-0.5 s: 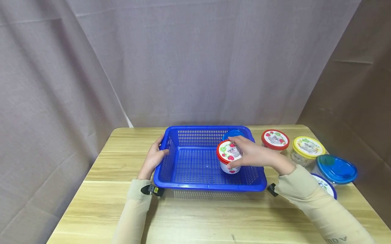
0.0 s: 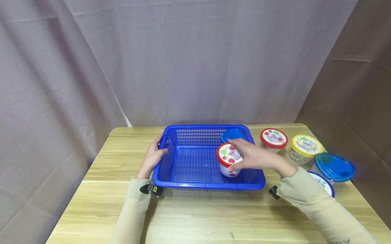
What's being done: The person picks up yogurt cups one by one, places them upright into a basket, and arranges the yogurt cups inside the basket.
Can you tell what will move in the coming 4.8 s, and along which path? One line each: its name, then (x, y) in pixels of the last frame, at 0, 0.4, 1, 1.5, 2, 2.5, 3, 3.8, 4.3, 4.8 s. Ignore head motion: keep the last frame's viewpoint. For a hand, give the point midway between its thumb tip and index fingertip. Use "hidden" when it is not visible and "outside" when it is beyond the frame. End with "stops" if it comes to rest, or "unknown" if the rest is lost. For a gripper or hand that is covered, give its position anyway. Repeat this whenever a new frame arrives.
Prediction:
strawberry yogurt cup with red lid: (230, 159) (231, 162) (233, 163) (233, 166) stops
right hand: (235, 154) (235, 156) (237, 159) (237, 160) (238, 161) (237, 162) (237, 163) (240, 162) (246, 159) (264, 151)

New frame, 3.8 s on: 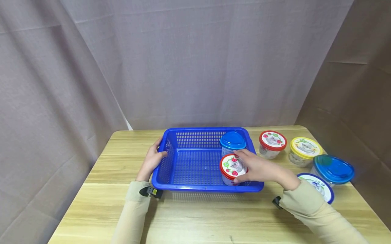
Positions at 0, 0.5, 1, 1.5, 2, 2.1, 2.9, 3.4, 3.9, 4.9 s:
blueberry yogurt cup with navy-rimmed lid: (316, 189) (316, 189) (316, 189) (316, 189) (316, 189) (316, 189) (316, 189) (309, 192) (306, 192) (304, 188)
right hand: (240, 164) (245, 161) (263, 154) (286, 153) (306, 161) (310, 163) (313, 175) (312, 179) stops

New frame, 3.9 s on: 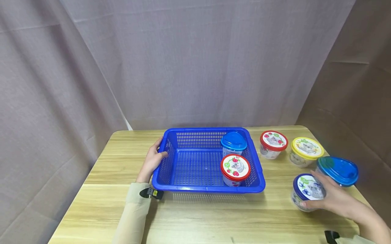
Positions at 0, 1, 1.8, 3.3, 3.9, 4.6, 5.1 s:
blueberry yogurt cup with navy-rimmed lid: (309, 192) (306, 188) (305, 181) (296, 170) (291, 158) (277, 149) (260, 142)
right hand: (312, 183) (312, 180) (313, 174) (305, 164) (298, 154) (284, 145) (268, 137)

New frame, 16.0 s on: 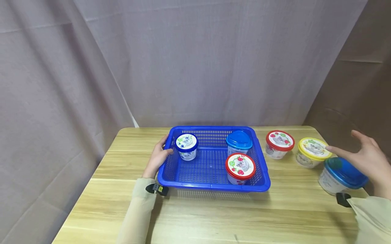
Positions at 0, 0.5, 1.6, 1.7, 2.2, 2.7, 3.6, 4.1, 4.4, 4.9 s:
right hand: (350, 139) (366, 152) (360, 164) (360, 164) (358, 164) (356, 165) unknown

